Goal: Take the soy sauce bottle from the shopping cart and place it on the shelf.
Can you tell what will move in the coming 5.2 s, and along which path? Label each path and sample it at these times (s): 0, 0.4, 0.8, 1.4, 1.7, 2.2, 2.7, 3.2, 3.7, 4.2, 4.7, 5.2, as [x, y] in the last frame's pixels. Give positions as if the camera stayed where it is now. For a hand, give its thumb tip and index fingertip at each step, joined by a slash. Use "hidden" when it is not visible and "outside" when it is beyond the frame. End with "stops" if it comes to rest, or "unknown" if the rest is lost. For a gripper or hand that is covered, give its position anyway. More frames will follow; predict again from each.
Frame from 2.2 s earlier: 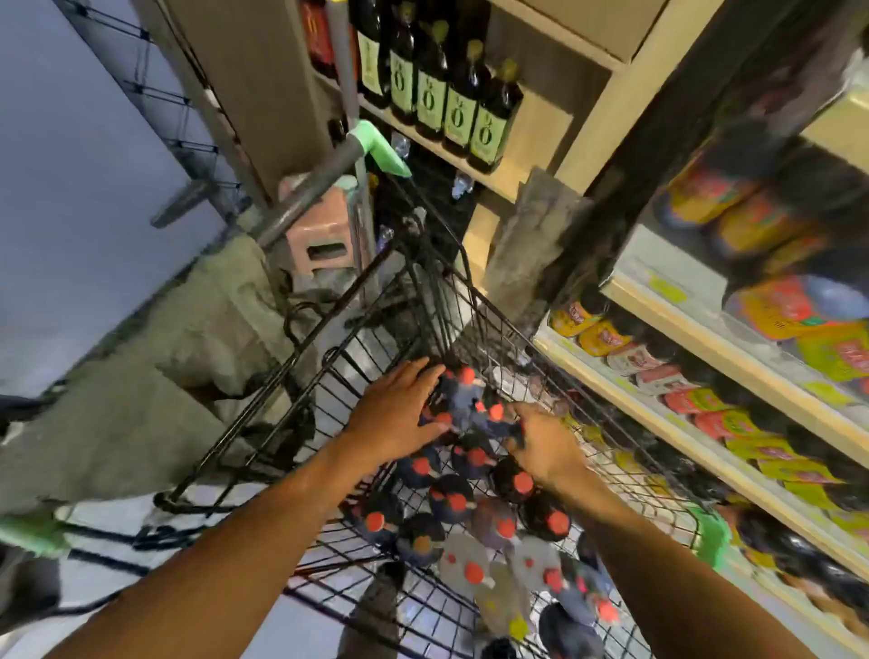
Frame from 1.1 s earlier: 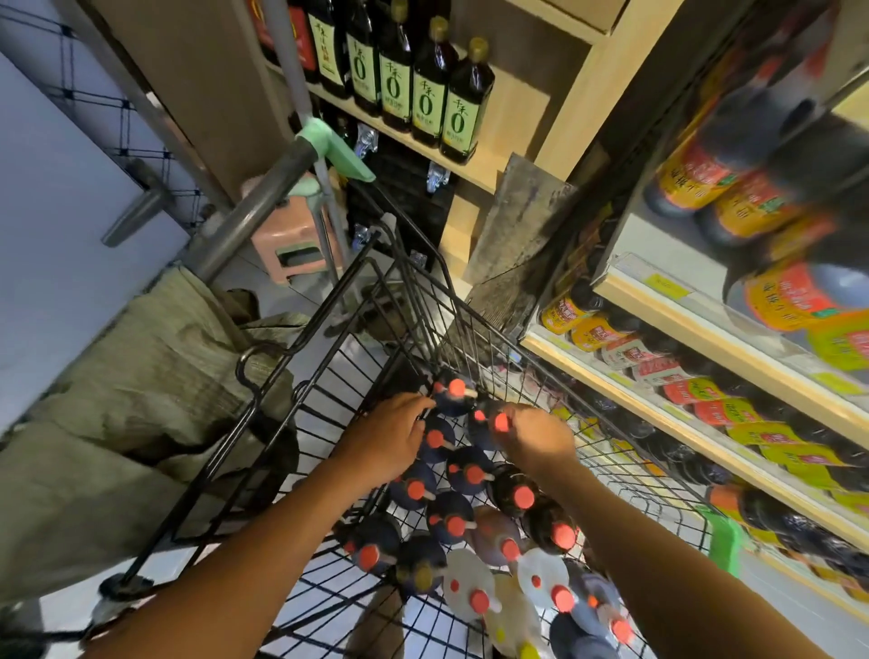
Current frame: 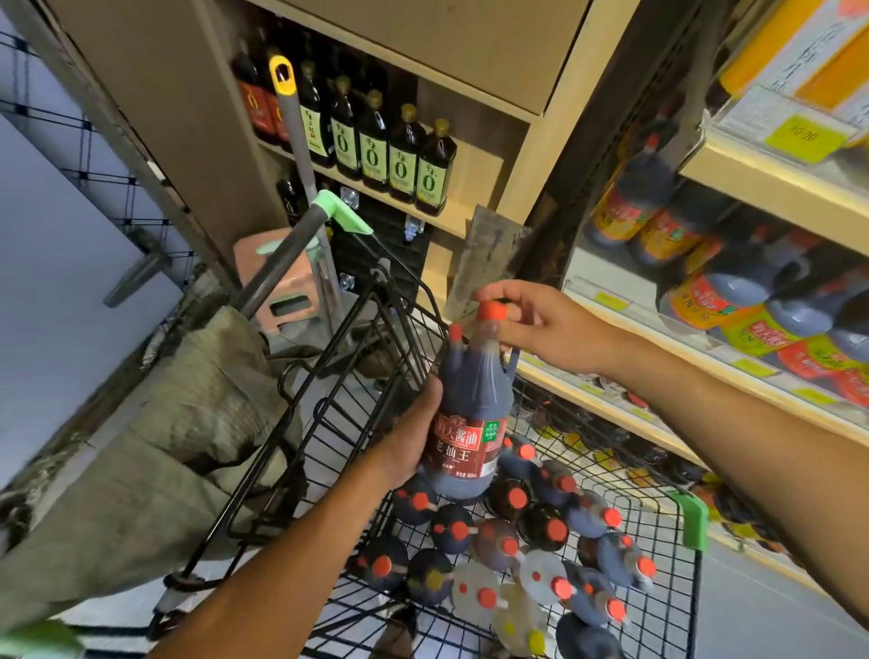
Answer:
soy sauce jug with dark red label: [470, 412] [439, 414] [404, 424] [400, 426] [401, 425] [424, 419] [451, 402] [466, 379] [601, 401] outside outside outside
soy sauce jug with dark red label: [446, 413] [446, 413] [446, 413] [442, 412] [448, 411] [492, 385] [530, 387] [542, 353] [725, 428] outside outside outside
left hand: [453, 376]/[484, 375] [459, 433]/[446, 396] [422, 443]/[407, 409] [415, 445]/[397, 405] [417, 442]/[401, 406] [442, 409]/[429, 397] [444, 382]/[469, 396] [473, 355]/[482, 378] [652, 422]/[607, 395] outside outside outside
right hand: [481, 326]/[473, 309] [454, 330]/[450, 330] [480, 410]/[479, 419] [436, 418]/[443, 398] [447, 414]/[449, 399] [507, 354]/[505, 353] [525, 362]/[536, 347] [524, 370]/[543, 325] [715, 434]/[717, 389] outside unknown

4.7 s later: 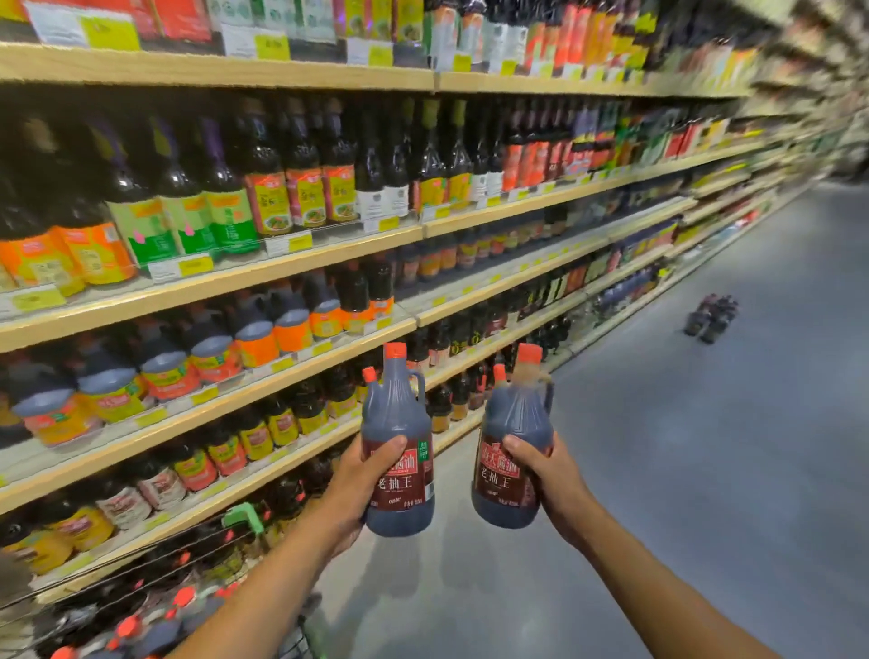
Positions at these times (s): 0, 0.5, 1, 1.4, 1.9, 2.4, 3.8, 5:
soy sauce jug with dark red label: [398, 450] [506, 373] [530, 331] [538, 302] [501, 285] [469, 277] [457, 300] [450, 305]
soy sauce jug with dark red label: [513, 446] [604, 382] [617, 332] [613, 289] [563, 265] [514, 259] [461, 261] [438, 273]
left hand: [418, 442]/[402, 422] [520, 364]/[505, 357] [544, 322]/[532, 323] [552, 293]/[536, 296] [516, 272]/[494, 283] [482, 262]/[461, 277] [468, 283]/[442, 301] [456, 287]/[432, 305]
right hand: [498, 444]/[506, 416] [592, 387]/[602, 385] [610, 342]/[620, 347] [607, 298]/[608, 304] [555, 272]/[551, 279] [507, 265]/[500, 274] [458, 271]/[466, 278] [438, 276]/[438, 285]

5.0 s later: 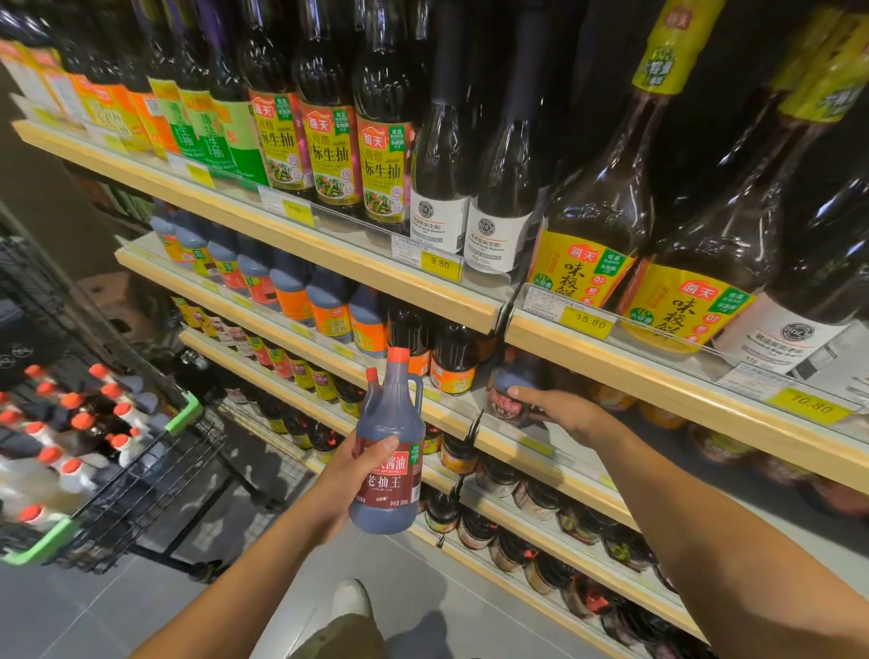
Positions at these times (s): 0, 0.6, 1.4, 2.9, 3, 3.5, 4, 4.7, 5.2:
soy sauce jug with dark red label: [388, 450] [443, 449] [540, 457] [576, 427] [569, 425] [556, 420] [560, 413] [577, 393] [577, 393]
left hand: [407, 438]/[399, 421] [460, 442]/[459, 431] [530, 427]/[511, 416] [513, 386]/[502, 364] [514, 387]/[506, 366] [515, 387]/[500, 363] [503, 415]/[484, 366] [320, 478]/[313, 393] outside
right hand: [511, 395]/[510, 407] [519, 440]/[536, 411] [543, 462]/[548, 445] [593, 413]/[607, 437] [585, 407]/[598, 433] [572, 400]/[579, 420] [570, 405]/[576, 437] [412, 462]/[452, 394] [95, 492]/[136, 404]

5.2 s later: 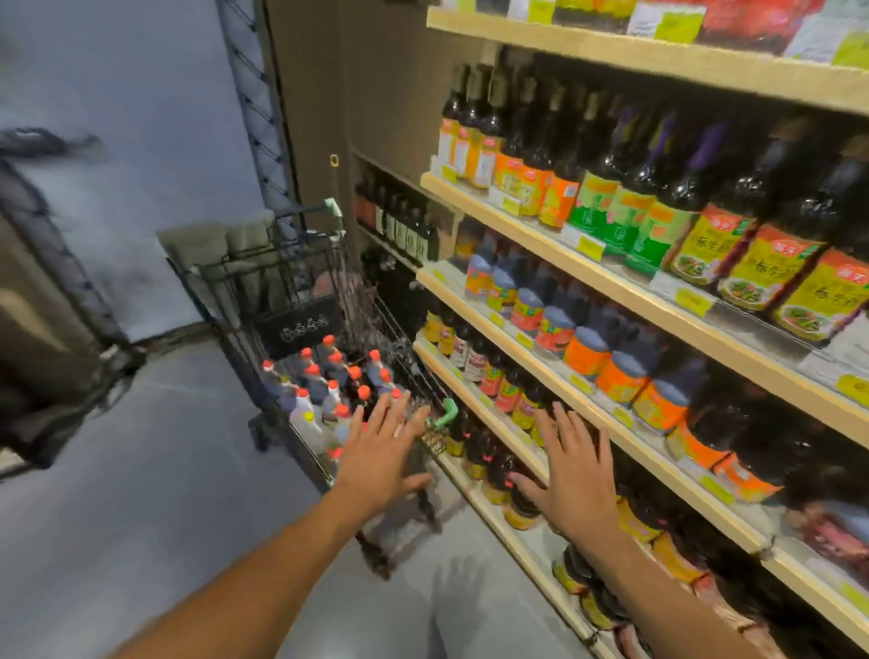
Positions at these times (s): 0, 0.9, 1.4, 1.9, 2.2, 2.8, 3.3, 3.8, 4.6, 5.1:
soy sauce jug with orange label: hidden [338, 372] [338, 372] [338, 372] [336, 370] [335, 336] [323, 286] [301, 300] [291, 319] [294, 323]
left hand: [435, 473]/[424, 402] [313, 360]/[290, 317] [307, 327]/[304, 295] [303, 332]/[310, 309] [297, 330]/[305, 315] [289, 330]/[303, 321] [306, 257]/[325, 278] [291, 258]/[306, 286] [284, 288]/[292, 303] [285, 293]/[294, 308]
right hand: [509, 473]/[540, 414] [342, 349]/[357, 319] [326, 318]/[351, 310] [330, 342]/[337, 342] [334, 351]/[335, 355] [337, 317]/[335, 315] [317, 235]/[338, 254] [328, 263]/[332, 265] [327, 367]/[346, 348] [321, 368]/[339, 351]

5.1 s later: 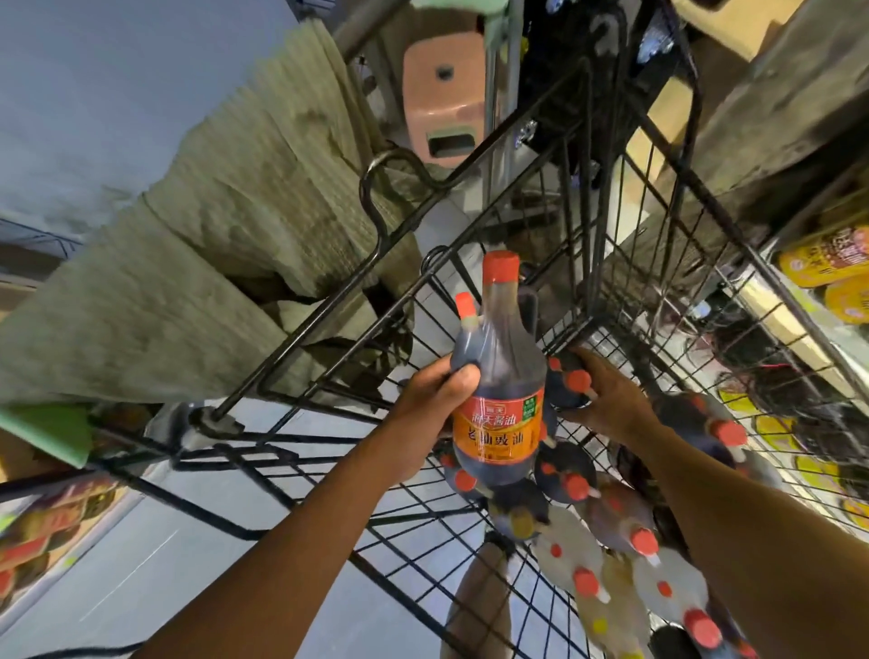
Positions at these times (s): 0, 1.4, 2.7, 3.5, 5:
soy sauce jug with orange label: [497, 385] [807, 506] hidden hidden hidden
left hand: [481, 369]/[495, 364] outside unknown

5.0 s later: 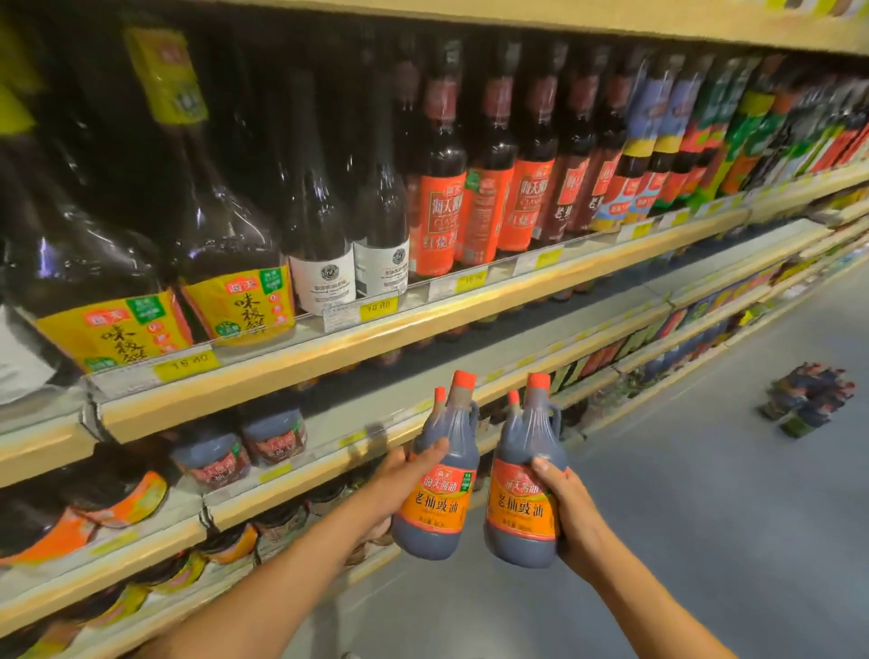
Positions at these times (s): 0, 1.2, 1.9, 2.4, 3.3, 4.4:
soy sauce jug with orange label: [437, 476] [380, 515] [353, 521] [356, 508] [314, 534] [418, 443]
soy sauce jug with orange label: [525, 481] [425, 399] [402, 376] [400, 380] [337, 407] [346, 401]
left hand: [456, 438]/[446, 439] [373, 481]/[367, 479] [349, 484]/[331, 485] [347, 482]/[344, 475] [301, 501]/[299, 503] [413, 413]/[403, 411]
right hand: [522, 464]/[508, 455] [403, 394]/[403, 384] [401, 390]/[409, 381] [398, 379]/[405, 380] [334, 404]/[341, 417] [416, 447]/[398, 442]

